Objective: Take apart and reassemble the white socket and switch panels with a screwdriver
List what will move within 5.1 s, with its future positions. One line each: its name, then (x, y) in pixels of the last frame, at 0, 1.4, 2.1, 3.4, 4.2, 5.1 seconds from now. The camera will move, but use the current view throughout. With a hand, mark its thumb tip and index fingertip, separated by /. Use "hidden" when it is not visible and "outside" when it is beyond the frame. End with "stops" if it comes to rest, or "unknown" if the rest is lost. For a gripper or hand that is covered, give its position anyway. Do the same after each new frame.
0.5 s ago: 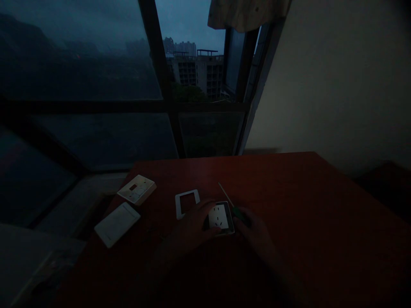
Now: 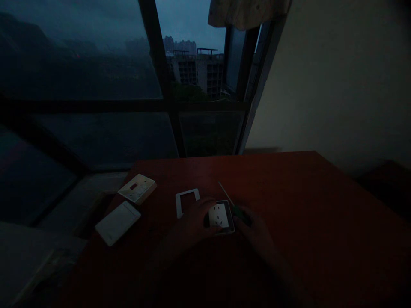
green-handled screwdriver: (235, 208) (234, 217) (233, 218) (233, 218) (248, 206) (245, 207)
left hand: (219, 230)/(219, 205) (215, 238)/(208, 200) (216, 236)/(211, 202) (215, 237)/(207, 206) (152, 241)/(161, 234) (204, 218)/(208, 215)
right hand: (236, 217)/(233, 209) (232, 233)/(232, 218) (231, 233)/(231, 221) (232, 233)/(231, 222) (246, 212)/(242, 217) (243, 213)/(241, 219)

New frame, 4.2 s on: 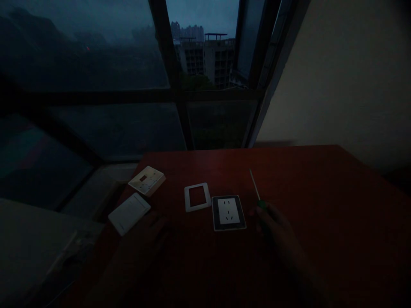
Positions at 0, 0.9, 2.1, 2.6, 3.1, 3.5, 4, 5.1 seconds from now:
green-handled screwdriver: (260, 202) (256, 203) (258, 201) (279, 187) (274, 187) (271, 188) (273, 190) (257, 192)
left hand: (161, 231)/(170, 225) (213, 212)/(218, 210) (229, 205)/(234, 203) (227, 236)/(225, 196) stops
right hand: (258, 207)/(252, 212) (255, 209)/(252, 214) (256, 206)/(252, 214) (289, 197)/(289, 184) (272, 174)/(279, 171) (269, 176)/(275, 173) (270, 179)/(276, 175) (254, 195)/(255, 183)

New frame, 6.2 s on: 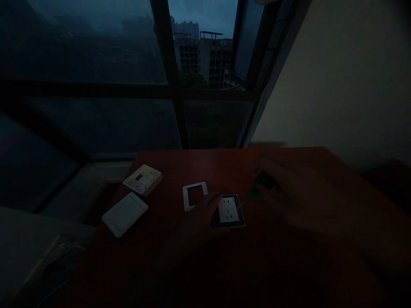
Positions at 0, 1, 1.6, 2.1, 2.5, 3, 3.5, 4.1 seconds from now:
right hand: (259, 186)/(253, 177) (255, 189)/(254, 184) (249, 183)/(254, 173) (253, 193)/(247, 184) (250, 190)/(248, 186) (252, 177)/(257, 173) (252, 189)/(249, 186) (254, 180)/(259, 178)

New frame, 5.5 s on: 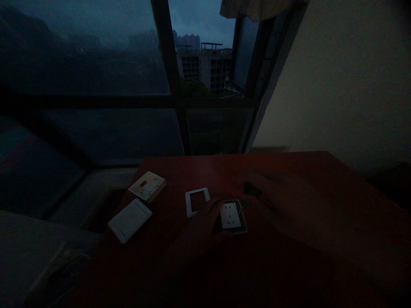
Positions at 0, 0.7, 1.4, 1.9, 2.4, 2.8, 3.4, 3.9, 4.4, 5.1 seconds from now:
green-handled screwdriver: (248, 198) (251, 194) (249, 196) (249, 194) (252, 192) (254, 192) (249, 189) (246, 191) stops
left hand: (228, 235)/(226, 202) (227, 234)/(225, 202) (227, 234)/(225, 202) (227, 234)/(225, 202) (228, 235)/(226, 201) (228, 236)/(227, 201) (173, 227)/(177, 218) (151, 242)/(159, 238) (186, 235)/(193, 233) (215, 214)/(220, 212)
right hand: (249, 195)/(246, 192) (252, 189)/(255, 186) (256, 193)/(246, 191) (247, 189)/(247, 183) (247, 192)/(257, 185) (249, 190)/(260, 187) (259, 190)/(252, 188) (253, 192)/(247, 196) stops

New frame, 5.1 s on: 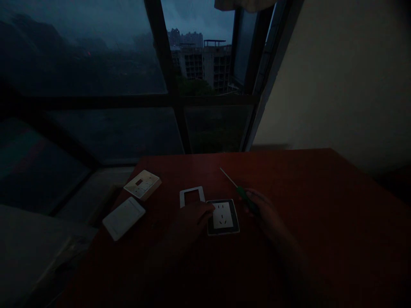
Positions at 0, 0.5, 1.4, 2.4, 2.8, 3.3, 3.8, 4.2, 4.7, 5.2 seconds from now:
green-handled screwdriver: (240, 191) (240, 192) (239, 192) (248, 187) (249, 197) (235, 197) (235, 197) (235, 197) (232, 198) (217, 198)
left hand: (209, 213)/(214, 211) (210, 213)/(214, 215) (210, 217)/(215, 214) (217, 242)/(213, 200) (218, 239)/(214, 200) stops
right hand: (247, 193)/(242, 193) (246, 193)/(242, 193) (246, 194)/(242, 193) (260, 197)/(255, 179) (259, 186)/(261, 178) (238, 191)/(241, 183) (239, 193)/(242, 183) (239, 194)/(241, 184) (235, 196)/(237, 185) (212, 206)/(211, 194)

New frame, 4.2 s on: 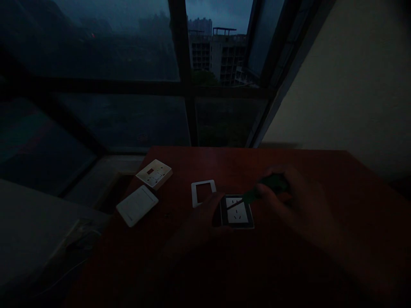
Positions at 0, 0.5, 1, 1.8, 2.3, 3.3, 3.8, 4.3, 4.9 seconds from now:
green-handled screwdriver: (256, 192) (253, 193) (239, 191) (242, 188) (236, 186) (237, 188) (236, 186) stops
right hand: (260, 189)/(262, 179) (257, 190)/(258, 179) (234, 199)/(232, 187) (236, 189)/(242, 179) (230, 182)/(236, 174) (234, 180)/(235, 174) (236, 179)/(234, 174) (230, 186)/(222, 178) (231, 185)/(221, 168)

